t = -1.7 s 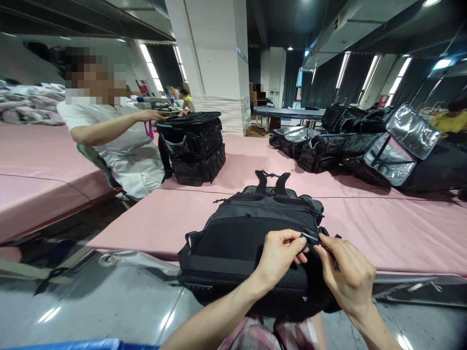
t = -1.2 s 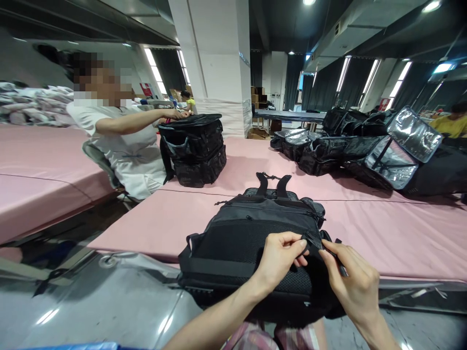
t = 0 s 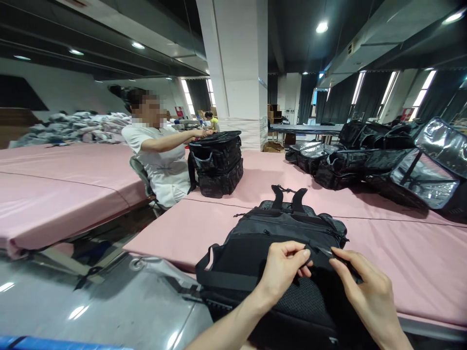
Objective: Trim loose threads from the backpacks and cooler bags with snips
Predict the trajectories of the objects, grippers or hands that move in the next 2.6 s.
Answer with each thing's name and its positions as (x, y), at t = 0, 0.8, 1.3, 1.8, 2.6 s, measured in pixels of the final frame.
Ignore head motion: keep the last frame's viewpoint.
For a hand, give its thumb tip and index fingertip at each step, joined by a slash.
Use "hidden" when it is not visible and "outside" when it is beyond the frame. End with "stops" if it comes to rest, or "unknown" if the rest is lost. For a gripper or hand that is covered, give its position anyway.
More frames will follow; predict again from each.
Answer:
small black thread snips: (332, 256) (325, 257) (323, 259) (318, 255) (315, 248)
left hand: (313, 251)/(313, 262) (313, 257)/(314, 267) (314, 259)/(315, 269) (307, 249)/(305, 258) (298, 245)/(297, 247)
right hand: (335, 262)/(332, 254) (330, 261)/(328, 251) (333, 262)/(326, 252) (327, 265)/(323, 257) (314, 251)/(316, 238)

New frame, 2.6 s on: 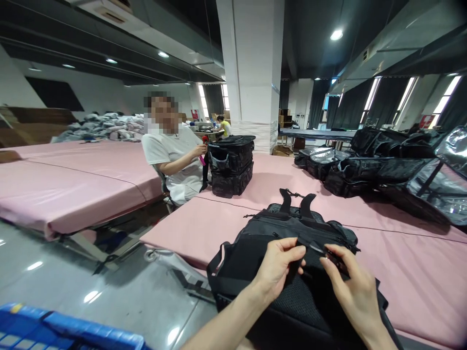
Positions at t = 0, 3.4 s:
black and grey camouflage backpack: (290, 280) (307, 271)
small black thread snips: (326, 255) (360, 252)
left hand: (310, 249)/(308, 252) (313, 218)/(310, 214)
right hand: (325, 258)/(326, 245) (362, 259)/(365, 248)

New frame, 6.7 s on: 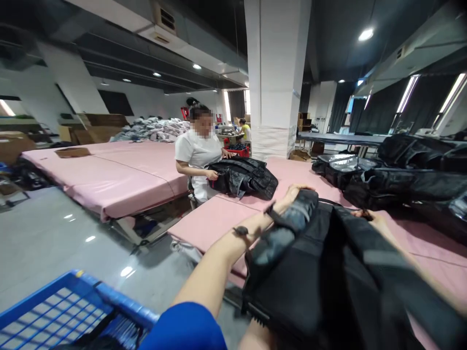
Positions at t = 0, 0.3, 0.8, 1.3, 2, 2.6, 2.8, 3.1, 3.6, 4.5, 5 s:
black and grey camouflage backpack: (325, 277) (323, 311) (317, 304) (317, 306) (319, 302) (322, 313) (323, 312) (325, 312) stops
small black thread snips: (363, 214) (341, 247) (323, 262) (322, 266) (322, 267) (323, 272) (323, 274) (322, 274) (324, 281) (323, 252) (317, 295)
left hand: (308, 199)/(312, 198) (303, 246)/(312, 233) (301, 274)/(294, 285) (293, 284)/(288, 293) (266, 270)/(267, 274) (311, 277)/(308, 275) (310, 273)/(310, 278) (310, 274)/(305, 273) (313, 296)/(307, 295) (314, 251)/(309, 252) (300, 249)/(294, 243)
right hand: (357, 218)/(364, 217) (333, 256)/(335, 259) (309, 267)/(322, 271) (310, 272)/(317, 273) (308, 271)/(314, 272) (314, 270)/(315, 280) (307, 274)/(311, 279) (311, 276)/(318, 284) (314, 287)/(315, 283) (312, 251)/(317, 263) (307, 291)/(316, 303)

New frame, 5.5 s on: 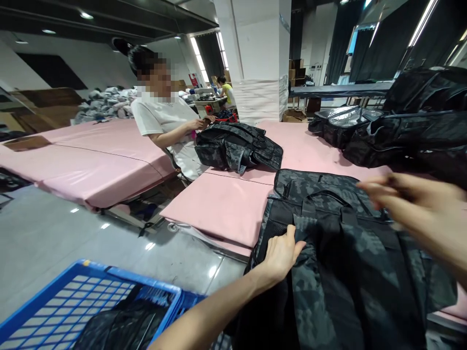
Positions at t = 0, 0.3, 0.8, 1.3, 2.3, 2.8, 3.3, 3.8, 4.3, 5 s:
black and grey camouflage backpack: (339, 272) (333, 257) (328, 254) (328, 257) (328, 284) (328, 242) (332, 260) (333, 260) (330, 257) (338, 260)
small black thread snips: (387, 182) (313, 214) (313, 212) (313, 204) (364, 221) (391, 230) outside outside (393, 326) outside
left hand: (301, 243)/(293, 235) (293, 218)/(293, 215) (292, 205)/(294, 205) (289, 203)/(296, 201) (251, 287)/(255, 282) (275, 216)/(271, 219) (291, 279)/(297, 261) (344, 336)/(338, 318) (340, 308)/(342, 299) outside/(376, 330)
right hand: (343, 201)/(341, 197) (309, 216)/(311, 213) (311, 213)/(312, 209) (308, 205)/(309, 206) unknown

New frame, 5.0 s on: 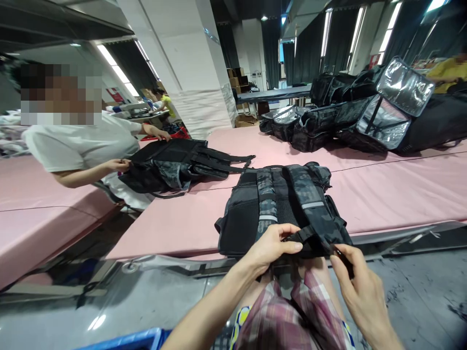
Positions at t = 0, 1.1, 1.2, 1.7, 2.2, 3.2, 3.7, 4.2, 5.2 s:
small black thread snips: (340, 256) (322, 243) (332, 245) (327, 238) (307, 238) (319, 241) (326, 236) (319, 226) (312, 239)
left hand: (305, 251)/(305, 241) (310, 253)/(308, 241) (310, 251)/(308, 240) (294, 235)/(292, 239) (299, 219)/(293, 229) (298, 246)/(305, 233) (302, 238)/(303, 234) (300, 231)/(303, 233) (295, 240)/(304, 240)
right hand: (334, 262)/(333, 249) (327, 253)/(323, 243) (328, 252)/(324, 242) (321, 242)/(322, 234) (309, 242)/(305, 233) (309, 241)/(321, 261) (311, 236)/(309, 235) (306, 228)/(307, 223) (310, 238)/(305, 242)

